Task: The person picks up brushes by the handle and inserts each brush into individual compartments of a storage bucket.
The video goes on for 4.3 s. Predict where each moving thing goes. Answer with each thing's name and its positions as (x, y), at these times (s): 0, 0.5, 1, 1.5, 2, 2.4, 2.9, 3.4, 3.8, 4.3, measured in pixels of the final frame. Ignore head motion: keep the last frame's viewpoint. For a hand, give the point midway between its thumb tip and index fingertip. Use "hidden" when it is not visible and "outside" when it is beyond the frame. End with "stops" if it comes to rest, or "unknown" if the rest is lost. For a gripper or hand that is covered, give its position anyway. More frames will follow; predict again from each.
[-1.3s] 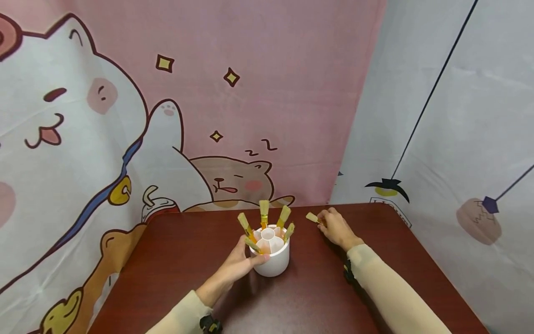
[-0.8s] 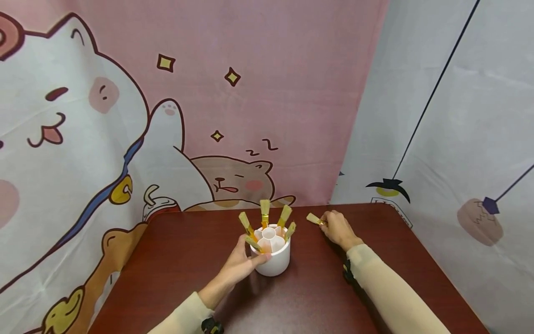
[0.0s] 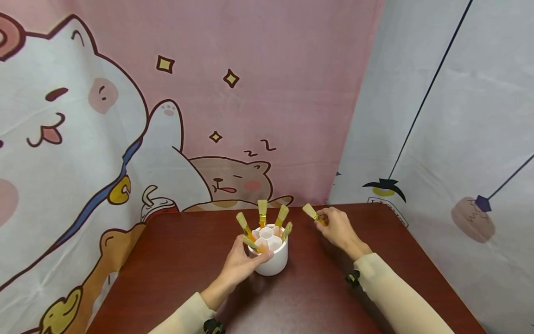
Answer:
paintbrush with orange handle: (321, 222) (317, 226) (310, 233) (299, 233) (288, 233) (283, 232) (277, 235) (275, 240) (273, 243) (271, 247)
right hand: (323, 219) (319, 222) (311, 227) (301, 228) (293, 230) (289, 230) (283, 235) (281, 240) (279, 245) (278, 250)

